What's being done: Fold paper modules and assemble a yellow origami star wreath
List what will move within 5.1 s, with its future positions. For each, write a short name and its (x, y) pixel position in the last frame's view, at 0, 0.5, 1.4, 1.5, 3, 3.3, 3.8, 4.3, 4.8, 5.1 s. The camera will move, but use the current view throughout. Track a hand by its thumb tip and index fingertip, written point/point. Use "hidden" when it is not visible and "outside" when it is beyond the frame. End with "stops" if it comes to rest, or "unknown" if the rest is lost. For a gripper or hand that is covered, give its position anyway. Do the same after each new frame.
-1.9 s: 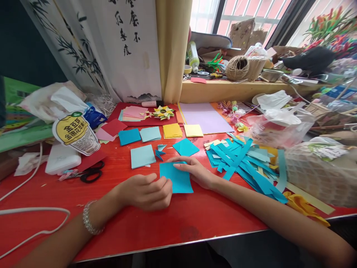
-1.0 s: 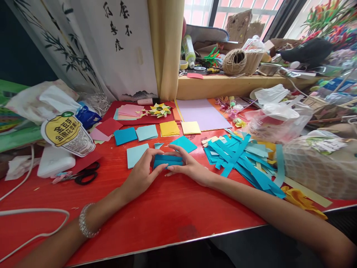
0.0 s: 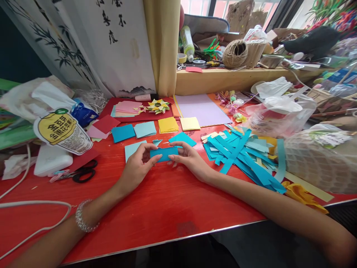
teal origami paper sheet: (164, 154) (164, 156) (164, 156) (164, 157) (164, 162) (163, 169) (162, 179) (167, 176) (164, 180) (163, 179)
left hand: (160, 156)/(157, 150) (160, 156)/(157, 151) (160, 156)/(157, 151) (160, 156)/(157, 151) (163, 160)/(163, 155) (165, 162)/(164, 166) stops
right hand: (170, 156)/(169, 146) (169, 157)/(168, 152) (169, 158)/(168, 151) (168, 158)/(167, 152) (168, 161)/(167, 154) (169, 164)/(166, 153) (168, 166)/(166, 156) (169, 161)/(177, 156) (167, 167)/(174, 162) (167, 170)/(174, 165)

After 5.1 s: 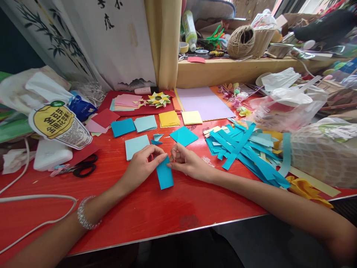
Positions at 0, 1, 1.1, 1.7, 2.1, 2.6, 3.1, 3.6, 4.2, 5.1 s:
teal origami paper sheet: (165, 173) (141, 152) (149, 163) (167, 168) (170, 161) (169, 163) (172, 161) (173, 162) (177, 165) (169, 163)
left hand: (167, 155)/(165, 159) (138, 136)/(135, 146) (147, 144)/(141, 155) (172, 163)/(170, 146) (168, 156)/(171, 157) (162, 152)/(160, 153) (161, 161)/(168, 157) (162, 166)/(170, 161) (169, 159)/(166, 160) (166, 151)/(165, 155)
right hand: (168, 165)/(175, 160) (167, 172)/(175, 166) (166, 166)/(169, 157) (163, 185)/(163, 170) (167, 169)/(162, 161) (173, 149)/(167, 152) (174, 147)/(168, 150) (174, 148)/(172, 153) (172, 152)/(168, 154) (173, 152)/(164, 154)

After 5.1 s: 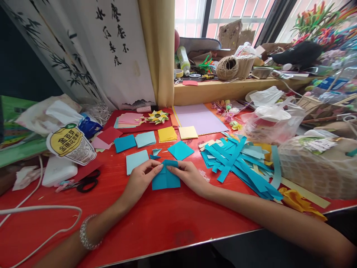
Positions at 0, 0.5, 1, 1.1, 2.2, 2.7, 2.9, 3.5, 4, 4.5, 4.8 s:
teal origami paper sheet: (166, 176) (166, 178) (166, 177) (167, 177) (164, 179) (162, 180) (163, 180) (163, 185) (164, 186) (164, 183) (165, 191)
right hand: (169, 167)/(162, 168) (169, 168)/(160, 157) (172, 167)/(164, 159) (173, 167)/(165, 159) (168, 168)/(165, 163) (165, 171)/(158, 167) (165, 172)/(159, 167) (164, 174)/(159, 167) (163, 176)/(169, 181) (163, 176)/(172, 179) (162, 183)/(174, 184)

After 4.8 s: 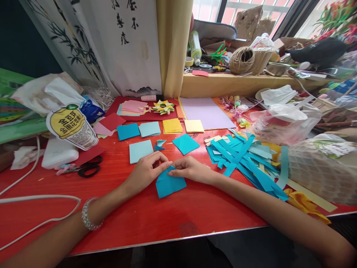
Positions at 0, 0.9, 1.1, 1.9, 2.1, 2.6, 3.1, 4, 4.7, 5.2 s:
teal origami paper sheet: (170, 182) (175, 166) (176, 162) (171, 167) (170, 169) (170, 169) (171, 171) (170, 180) (177, 164) (174, 153)
right hand: (168, 174)/(179, 176) (174, 157)/(174, 155) (177, 153)/(174, 150) (173, 158)/(170, 154) (173, 161)/(167, 154) (173, 161)/(168, 156) (173, 161)/(168, 161) (170, 170)/(165, 157) (179, 150)/(177, 145) (177, 153)/(182, 156)

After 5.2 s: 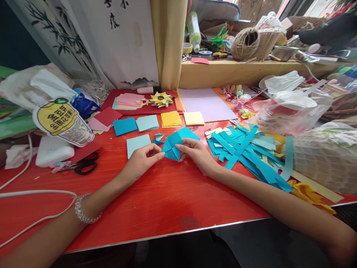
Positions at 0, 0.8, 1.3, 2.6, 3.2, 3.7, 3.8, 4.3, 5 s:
teal origami paper sheet: (173, 147) (169, 153) (171, 155) (171, 161) (168, 156) (167, 149) (168, 149) (170, 153) (167, 162)
left hand: (166, 153)/(163, 156) (165, 150)/(165, 147) (164, 149)/(167, 146) (165, 150)/(166, 156) (163, 148)/(163, 150) (163, 149)/(162, 148) (164, 150)/(162, 148) (163, 150)/(165, 150) (167, 156)/(174, 149)
right hand: (175, 146)/(181, 150) (174, 150)/(172, 150) (178, 146)/(173, 145) (172, 153)/(170, 153) (173, 152)/(172, 154) (173, 149)/(169, 149) (173, 150)/(169, 149) (177, 148)/(172, 150) (169, 165)/(174, 170)

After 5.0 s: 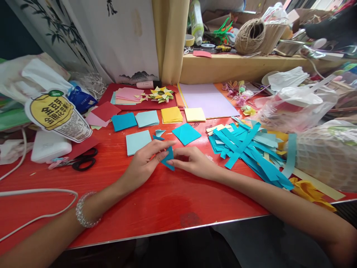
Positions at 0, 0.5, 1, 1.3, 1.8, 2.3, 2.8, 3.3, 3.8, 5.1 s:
teal origami paper sheet: (168, 159) (171, 163) (166, 157) (169, 152) (171, 147) (170, 147) (170, 146) (170, 148) (167, 152) (168, 153)
left hand: (168, 153)/(176, 145) (170, 154)/(168, 160) (169, 151)/(168, 152) (168, 150)/(166, 148) (166, 147)/(168, 143) (165, 148)/(167, 147) (164, 147)/(168, 147) (164, 150)/(170, 150) (169, 147)/(165, 146) unknown
right hand: (170, 161)/(175, 166) (174, 152)/(174, 155) (171, 156)/(172, 160) (173, 151)/(173, 155) (177, 144)/(175, 141) (177, 146)/(174, 145) (177, 146)/(172, 145) (174, 146)/(174, 148) (173, 152)/(174, 149) (172, 150)/(175, 157)

